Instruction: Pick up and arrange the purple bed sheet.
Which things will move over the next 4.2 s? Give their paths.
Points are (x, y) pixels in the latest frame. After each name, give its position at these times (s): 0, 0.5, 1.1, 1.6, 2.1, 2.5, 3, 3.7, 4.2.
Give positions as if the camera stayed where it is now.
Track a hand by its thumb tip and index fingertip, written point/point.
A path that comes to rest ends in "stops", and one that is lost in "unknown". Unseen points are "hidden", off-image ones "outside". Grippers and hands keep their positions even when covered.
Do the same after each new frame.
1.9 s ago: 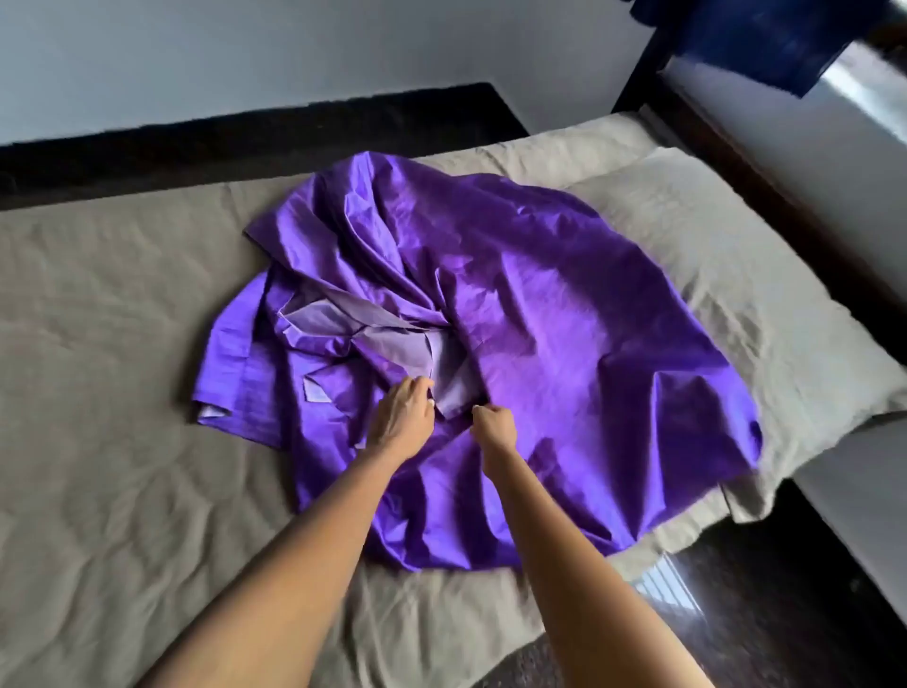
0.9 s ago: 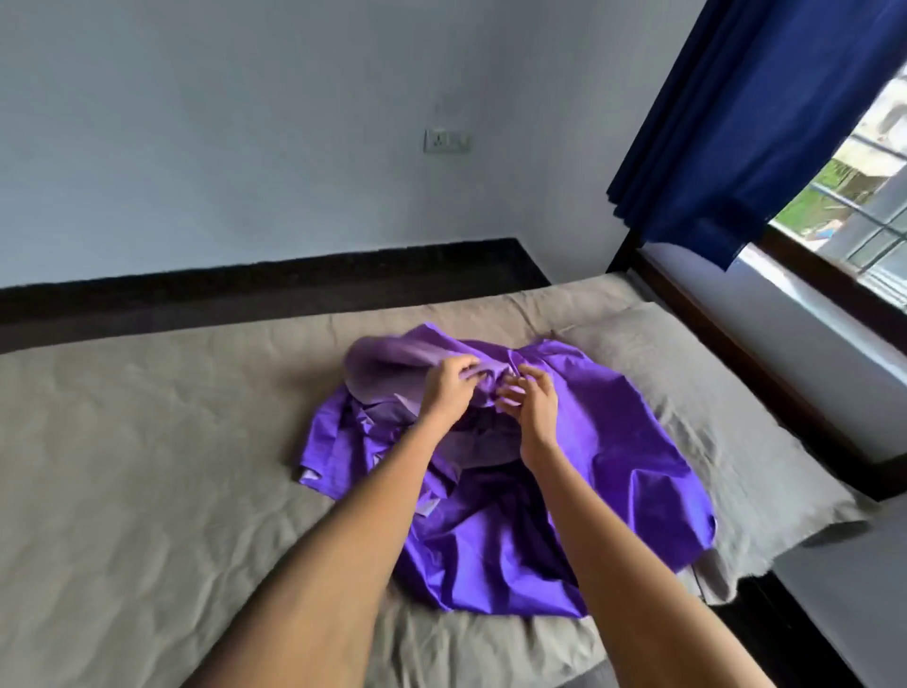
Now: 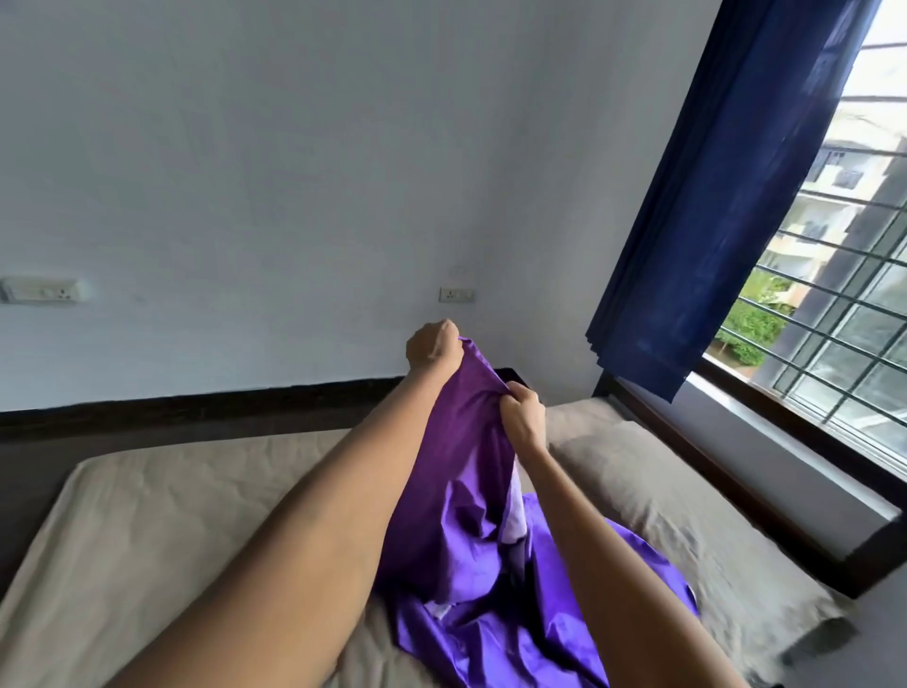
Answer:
purple bed sheet: (479, 532) (480, 545) (469, 528) (429, 502) (426, 505) (444, 536) (436, 487) (469, 489) (471, 486)
left hand: (446, 343)/(451, 349) (467, 334)/(474, 330) (438, 292)/(438, 288) (396, 259)/(396, 258) (383, 261)/(382, 262) (419, 355)/(416, 352) (358, 271)/(355, 278) (431, 309)/(431, 288) (394, 295)/(406, 286)
right hand: (504, 408)/(496, 411) (462, 392)/(451, 367) (436, 328)/(437, 335) (400, 290)/(400, 306) (405, 351)/(414, 359) (431, 342)/(440, 356) (422, 387)/(442, 389) (417, 279)/(419, 271) (529, 361)/(533, 353)

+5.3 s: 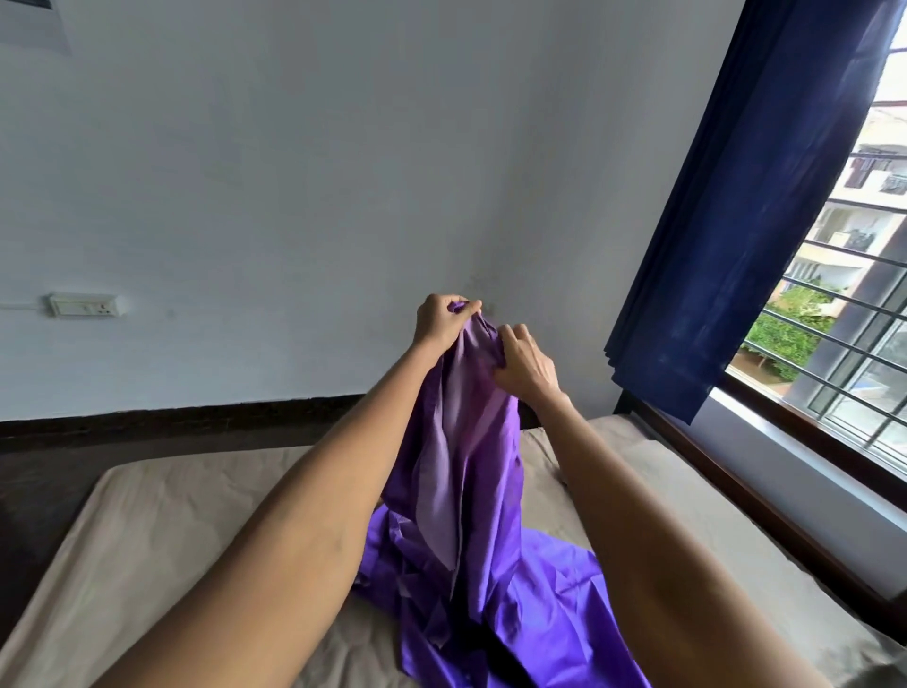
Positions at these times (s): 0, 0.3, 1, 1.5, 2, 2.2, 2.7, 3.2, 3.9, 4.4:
purple bed sheet: (479, 525) (475, 516) (478, 524) (482, 513) (480, 529) (476, 519) (484, 527) (469, 508) (474, 515) (486, 522)
left hand: (477, 302)/(473, 315) (428, 291)/(419, 305) (488, 318)/(483, 317) (439, 335)/(416, 318) (482, 337)/(481, 346) (441, 305)/(458, 300) (490, 367)/(495, 331) (439, 303)/(446, 297) (462, 309)/(456, 309) (485, 377)/(500, 350)
right hand: (493, 369)/(498, 345) (529, 385)/(530, 392) (506, 350)/(506, 342) (565, 378)/(562, 382) (494, 343)/(498, 336) (529, 388)/(530, 388) (495, 345)/(500, 342) (547, 385)/(538, 389) (489, 371)/(499, 373) (482, 370)/(488, 368)

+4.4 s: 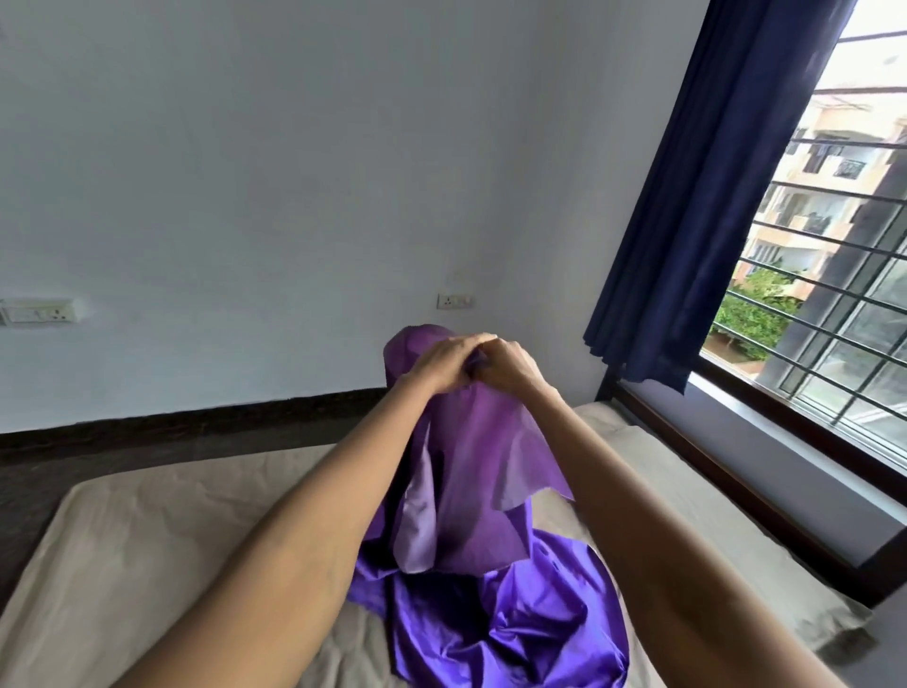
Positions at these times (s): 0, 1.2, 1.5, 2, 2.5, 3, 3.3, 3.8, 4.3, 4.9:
purple bed sheet: (479, 525) (455, 563) (445, 566) (433, 576) (464, 589) (493, 627) (493, 623) (495, 619) (477, 565) (448, 494)
left hand: (472, 377)/(486, 347) (435, 388)/(422, 364) (451, 386)/(450, 371) (416, 410)/(406, 407) (416, 424)/(419, 439) (394, 461)/(414, 470) (396, 460)/(410, 467) (390, 463)/(401, 461) (343, 354)/(358, 363) (236, 295)/(256, 301)
right hand: (469, 369)/(475, 367) (493, 397)/(500, 397) (441, 415)/(428, 390) (425, 414)/(414, 407) (430, 435)/(432, 435) (415, 478)/(415, 472) (408, 465)/(410, 475) (423, 457)/(404, 445) (350, 441)/(339, 428) (441, 343)/(435, 343)

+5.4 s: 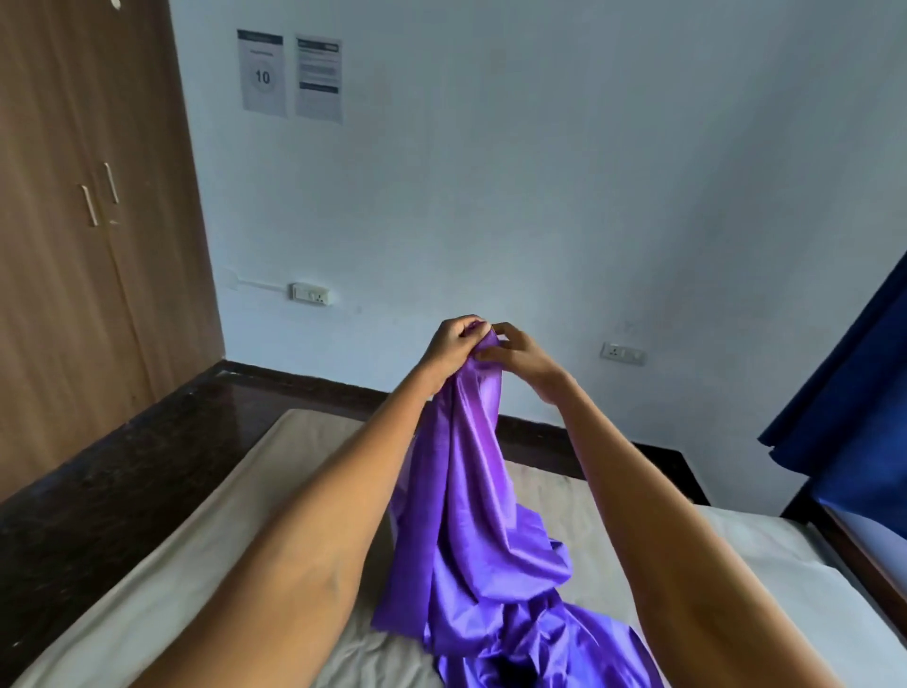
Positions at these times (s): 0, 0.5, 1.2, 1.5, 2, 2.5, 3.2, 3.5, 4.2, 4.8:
purple bed sheet: (475, 539) (449, 528) (445, 557) (441, 556) (427, 554) (418, 543) (420, 545) (420, 551) (427, 544) (428, 533)
left hand: (486, 330)/(494, 338) (362, 297)/(369, 304) (438, 332)/(443, 338) (424, 329)/(430, 335) (383, 331)/(394, 340) (359, 316)/(366, 329) (393, 315)/(402, 318) (388, 313)/(395, 317) (385, 311)/(390, 313) (324, 337)/(324, 356)
right hand: (476, 352)/(480, 334) (471, 431)/(490, 434) (433, 400)/(447, 384) (441, 392)/(449, 395) (405, 441)/(401, 442) (398, 457)/(391, 458) (407, 435)/(395, 437) (402, 433)/(398, 396) (422, 427)/(416, 416) (444, 391)/(440, 384)

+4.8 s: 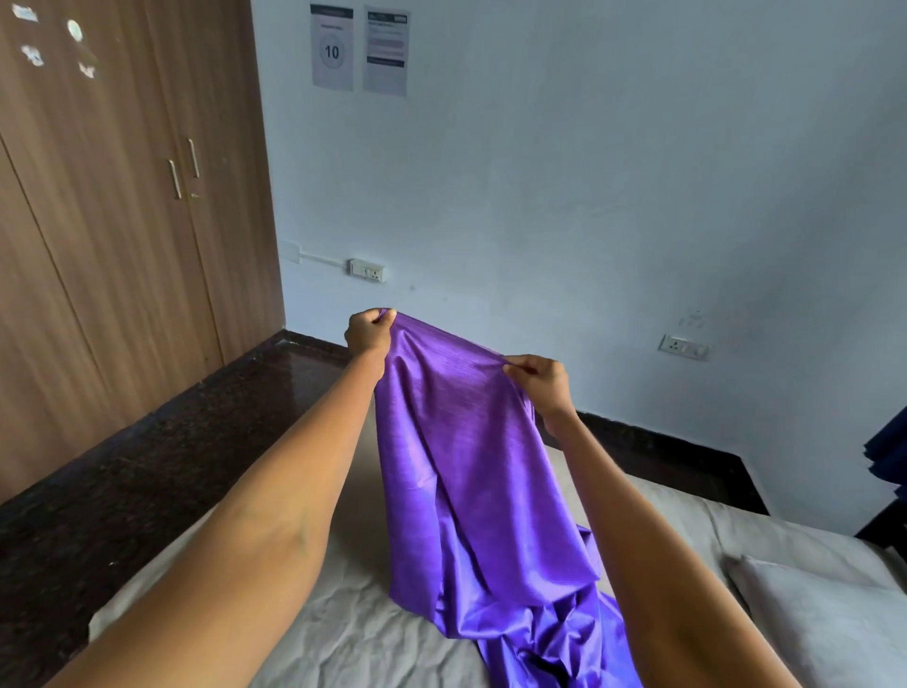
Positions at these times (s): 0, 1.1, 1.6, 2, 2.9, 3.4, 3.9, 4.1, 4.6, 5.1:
purple bed sheet: (485, 511) (513, 506) (478, 433) (468, 442) (467, 501) (474, 500) (471, 503) (474, 502) (466, 498) (465, 492)
left hand: (392, 312)/(392, 330) (482, 275)/(488, 270) (436, 208)/(434, 228) (439, 251)/(430, 266) (501, 306)/(505, 308) (487, 304)/(495, 303) (489, 305)/(498, 305) (486, 305)/(495, 305) (491, 296)/(498, 296) (490, 294)/(497, 294)
right hand: (507, 373)/(503, 366) (500, 406)/(508, 391) (510, 313)/(497, 303) (526, 345)/(525, 340) (512, 363)/(522, 362) (518, 386)/(493, 399) (487, 382)/(483, 377) (518, 384)/(544, 369) (531, 368)/(526, 364) (506, 350)/(483, 348)

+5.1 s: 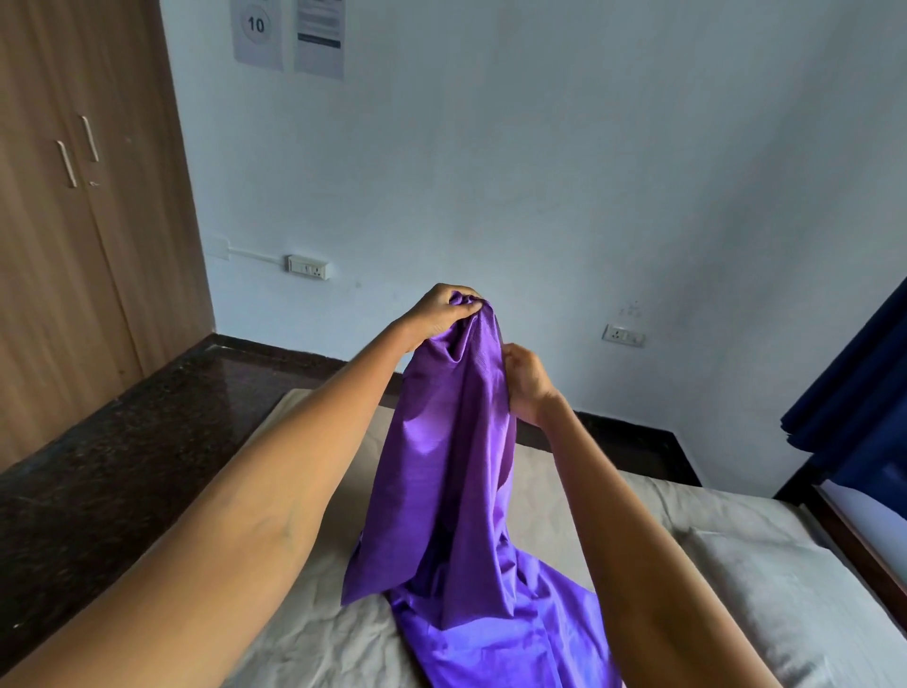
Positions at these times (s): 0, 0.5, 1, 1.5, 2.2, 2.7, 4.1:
purple bed sheet: (461, 518) (445, 509) (447, 511) (445, 534) (455, 530) (427, 527) (453, 510)
left hand: (473, 305)/(478, 304) (443, 294)/(451, 293) (442, 299)/(451, 296) (411, 324)/(401, 317) (442, 321)/(453, 316) (401, 310)/(417, 302) (448, 286)/(464, 280)
right hand: (492, 363)/(471, 365) (465, 427)/(476, 438) (497, 421)/(504, 410) (499, 381)/(494, 388) (492, 410)/(484, 426) (538, 437)/(539, 441) (516, 392)/(517, 365)

